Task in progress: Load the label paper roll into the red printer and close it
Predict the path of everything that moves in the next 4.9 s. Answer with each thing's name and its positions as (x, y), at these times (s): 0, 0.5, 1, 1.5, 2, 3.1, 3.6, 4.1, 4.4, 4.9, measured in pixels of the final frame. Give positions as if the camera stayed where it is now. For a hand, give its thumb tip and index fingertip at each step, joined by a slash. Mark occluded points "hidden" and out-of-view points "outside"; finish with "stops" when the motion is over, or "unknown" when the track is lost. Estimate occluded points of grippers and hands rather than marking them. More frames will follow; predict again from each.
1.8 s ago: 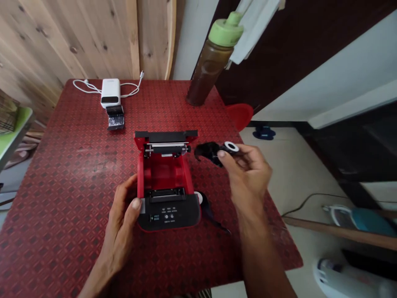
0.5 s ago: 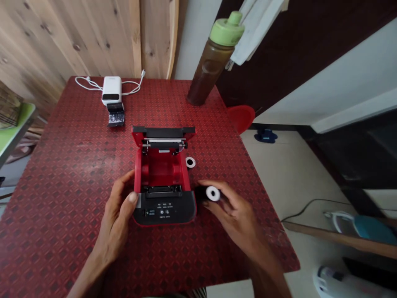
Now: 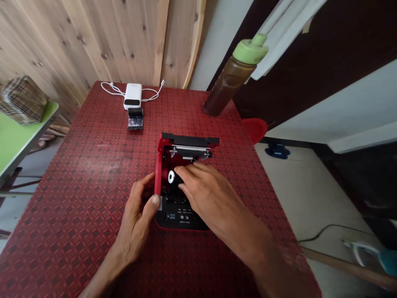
black label roll with white core: (177, 179) (174, 178) (177, 179) (179, 178) (185, 190) hidden hidden hidden (184, 175) (184, 175)
left hand: (157, 191)/(157, 174) (156, 191)/(156, 174) (156, 191)/(156, 174) (155, 188)/(155, 173) (162, 150)/(163, 157) (154, 189)/(155, 170) (155, 201)/(153, 176) stops
right hand: (183, 182)/(173, 181) (177, 175)/(169, 180) (188, 188)/(171, 192) (187, 187)/(186, 199) (200, 206)/(190, 209) (212, 218)/(218, 197) (209, 225)/(215, 202) (206, 228)/(218, 201) (206, 226)/(216, 201) (200, 180)/(189, 166)

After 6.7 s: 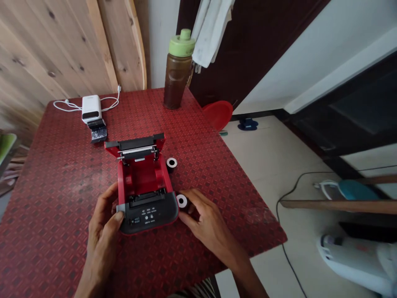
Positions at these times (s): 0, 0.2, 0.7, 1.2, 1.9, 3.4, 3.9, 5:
black label roll with white core: (171, 166) (171, 166) (179, 163) (170, 186) (139, 179) hidden hidden hidden
left hand: (122, 203)/(121, 183) (122, 204)/(120, 183) (122, 205)/(119, 183) (121, 205)/(121, 184) (121, 207)/(121, 184) (118, 183)/(116, 177) (124, 192)/(121, 173) (123, 204)/(120, 182)
right hand: (183, 209)/(176, 198) (196, 198)/(187, 184) (175, 166)/(175, 160) (176, 202)/(163, 189) (152, 178)/(136, 177) (157, 210)/(147, 209) (152, 207)/(145, 206) (184, 218)/(179, 206)

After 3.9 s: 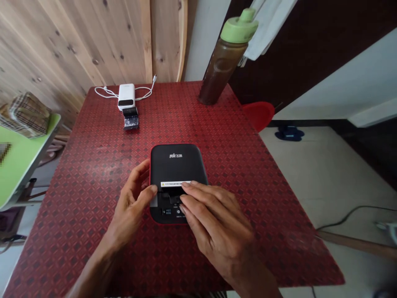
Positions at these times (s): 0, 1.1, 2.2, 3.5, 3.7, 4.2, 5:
black label roll with white core: hidden hidden (168, 168) (209, 167) stops
left hand: (157, 181)/(153, 161) (154, 193)/(150, 170) (152, 193)/(150, 171) (151, 192)/(148, 171) (150, 192)/(148, 171) (150, 192)/(148, 171) (153, 194)/(151, 173)
right hand: (186, 202)/(179, 200) (220, 222)/(220, 209) (172, 167)/(164, 168) (204, 167)/(207, 164) (204, 171)/(203, 167) (219, 211)/(215, 191) (210, 209)/(199, 185)

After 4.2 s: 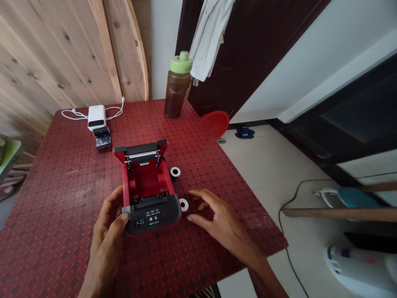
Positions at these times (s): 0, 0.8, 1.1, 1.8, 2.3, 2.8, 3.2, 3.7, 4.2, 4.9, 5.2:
black label roll with white core: (183, 205) (174, 197) (145, 189) (147, 185) (144, 185) (143, 186) (146, 186) hidden hidden hidden hidden
left hand: (125, 207)/(123, 187) (127, 208)/(126, 188) (126, 207)/(126, 188) (127, 208)/(127, 186) (127, 207)/(126, 187) (118, 200)/(119, 182) (108, 165)/(121, 159) (130, 191)/(126, 173) (128, 194)/(125, 175) (130, 202)/(126, 179) (131, 201)/(127, 179)
right hand: (191, 211)/(186, 193) (171, 208)/(161, 190) (152, 191)/(144, 195) (149, 182)/(147, 187) (155, 191)/(144, 201) (151, 190)/(152, 202) (166, 204)/(155, 213) (164, 206)/(158, 207) (164, 212)/(159, 200) (167, 222)/(177, 193) (166, 223)/(178, 194)

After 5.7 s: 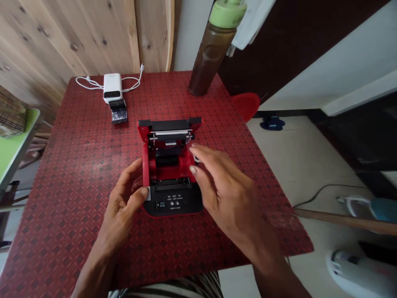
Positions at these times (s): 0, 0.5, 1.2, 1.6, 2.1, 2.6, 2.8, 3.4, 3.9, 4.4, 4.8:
black label roll with white core: (197, 159) (197, 159) (197, 159) (197, 159) (197, 159) (197, 159) (199, 158) (265, 191) (180, 168) (165, 164) (165, 165)
black label roll with white core: (167, 161) (163, 163) (166, 166) (228, 172) (207, 192) stops
right hand: (196, 169)/(185, 155) (167, 163)/(160, 164) (172, 165)/(169, 167) (219, 173)/(229, 164) (202, 196)/(197, 183) (213, 170)/(212, 159) (193, 162)/(195, 156) (231, 203)/(231, 178) (185, 173)/(174, 165) (170, 163)/(161, 163) (171, 161)/(158, 161)

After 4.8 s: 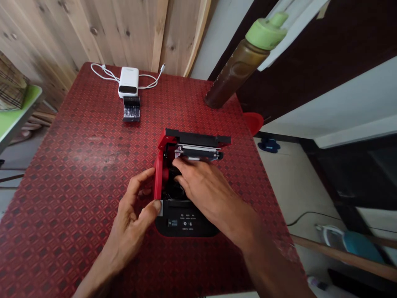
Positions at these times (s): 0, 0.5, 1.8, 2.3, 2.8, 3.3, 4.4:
black label roll with white core: (176, 175) (180, 180) hidden hidden hidden (183, 184) (174, 173)
left hand: (160, 194)/(157, 171) (160, 195)/(158, 170) (165, 187)/(160, 164) (157, 192)/(155, 168) (158, 199)/(156, 170) (159, 196)/(155, 169) (157, 199)/(155, 173)
right hand: (183, 172)/(169, 170) (187, 196)/(182, 207) (197, 214)/(194, 204) (211, 225)/(212, 212) (214, 240)/(228, 219) (210, 237)/(226, 217) (181, 169)/(168, 167)

